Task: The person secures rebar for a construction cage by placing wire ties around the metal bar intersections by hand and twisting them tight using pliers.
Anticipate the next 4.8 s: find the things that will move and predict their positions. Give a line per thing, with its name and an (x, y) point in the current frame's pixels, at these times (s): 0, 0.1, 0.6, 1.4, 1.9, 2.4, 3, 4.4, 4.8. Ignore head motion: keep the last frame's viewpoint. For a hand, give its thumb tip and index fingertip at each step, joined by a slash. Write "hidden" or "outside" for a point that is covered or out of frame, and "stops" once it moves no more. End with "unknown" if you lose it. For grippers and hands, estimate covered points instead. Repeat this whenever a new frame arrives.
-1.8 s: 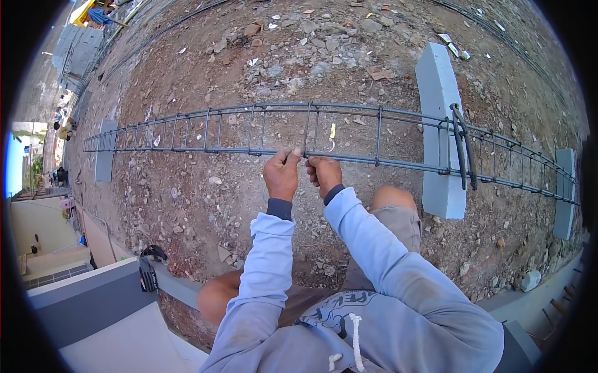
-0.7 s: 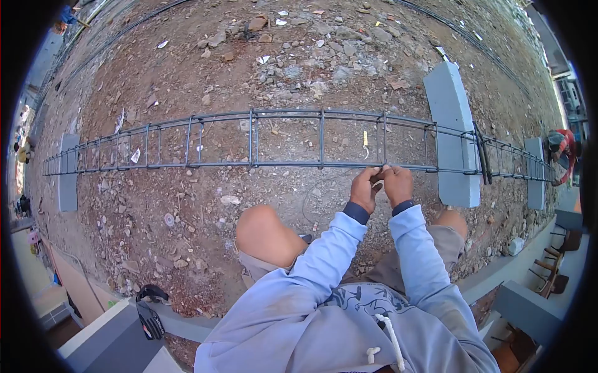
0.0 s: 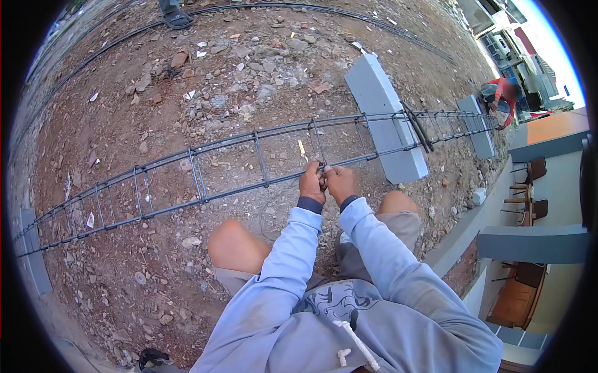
dark metal pliers: (417, 126) (417, 126) (417, 126) (417, 126) (413, 120) (399, 158) (360, 185) (355, 197) (359, 200)
thin tie wire: (322, 173) (323, 172) (328, 183) (334, 180) (340, 173) (329, 175) (328, 179) (328, 176) (305, 183)
left hand: (315, 161)/(319, 165) (317, 158)/(319, 165) (324, 166)/(320, 166) (321, 167)/(322, 170) (327, 170)/(331, 172) (331, 171)/(325, 176) (327, 175)/(329, 180) (346, 166)/(351, 177) (347, 175)/(358, 171)
right hand: (327, 168)/(325, 176) (327, 168)/(324, 176) (333, 193)/(332, 196) (339, 188)/(342, 189) (419, 136)/(423, 129) (400, 172)/(397, 174) (376, 202)/(368, 179) (366, 221)/(373, 214) (363, 218)/(364, 225)

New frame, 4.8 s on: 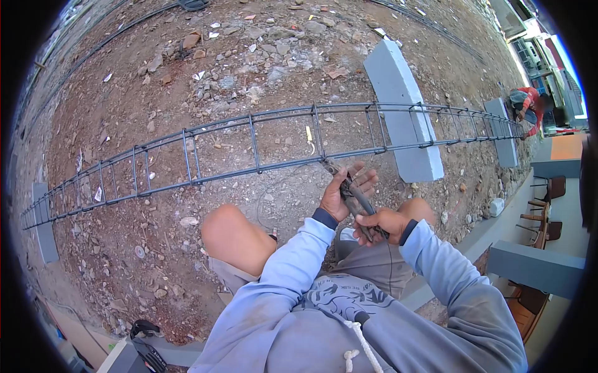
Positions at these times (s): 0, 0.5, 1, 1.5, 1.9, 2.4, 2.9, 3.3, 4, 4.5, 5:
dark metal pliers: (356, 199) (343, 203) (334, 187) (356, 125) stops
thin tie wire: (297, 173) (302, 172) (297, 172) (288, 175) (289, 200) (274, 184) (268, 167) (261, 186) (259, 180) stops
left hand: (344, 170)/(359, 166) (346, 176)/(345, 184) (334, 173)/(336, 179) (291, 177)/(302, 181) (282, 190)/(289, 189) (263, 166)/(259, 164) (273, 148)/(260, 152) (251, 164)/(250, 175) (251, 172)/(256, 174) (253, 169)/(254, 169) (242, 164)/(249, 166)
right hand: (357, 219)/(358, 227) (338, 228)/(342, 235) (328, 223)/(339, 206) (353, 155)/(367, 138) (292, 212)/(286, 208) (287, 205)/(280, 200) (273, 180)/(267, 178) (264, 179)/(261, 185) stops

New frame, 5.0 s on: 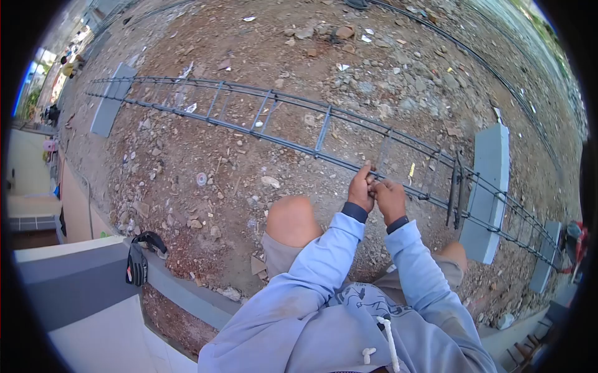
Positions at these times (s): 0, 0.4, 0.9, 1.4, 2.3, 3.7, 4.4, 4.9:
dark metal pliers: (455, 187) (455, 187) (455, 187) (455, 187) (455, 190) (402, 191) (394, 222) (397, 219)
thin tie wire: (373, 183) (375, 186) (377, 178) (372, 185) (395, 195) (380, 205) (370, 192) (374, 188)
left hand: (368, 163)/(373, 169) (374, 170)/(374, 171) (375, 170)/(374, 169) (377, 172)/(376, 170) (375, 175)/(382, 180) (375, 182)/(382, 189) (390, 183)/(394, 187) (394, 180)/(397, 192)
right hand: (377, 184)/(373, 188) (379, 189)/(376, 193) (385, 172)/(390, 172) (372, 194)/(373, 194) (449, 194)/(448, 194) (417, 207)/(416, 197) (413, 218)/(411, 220) (395, 245)/(402, 241)

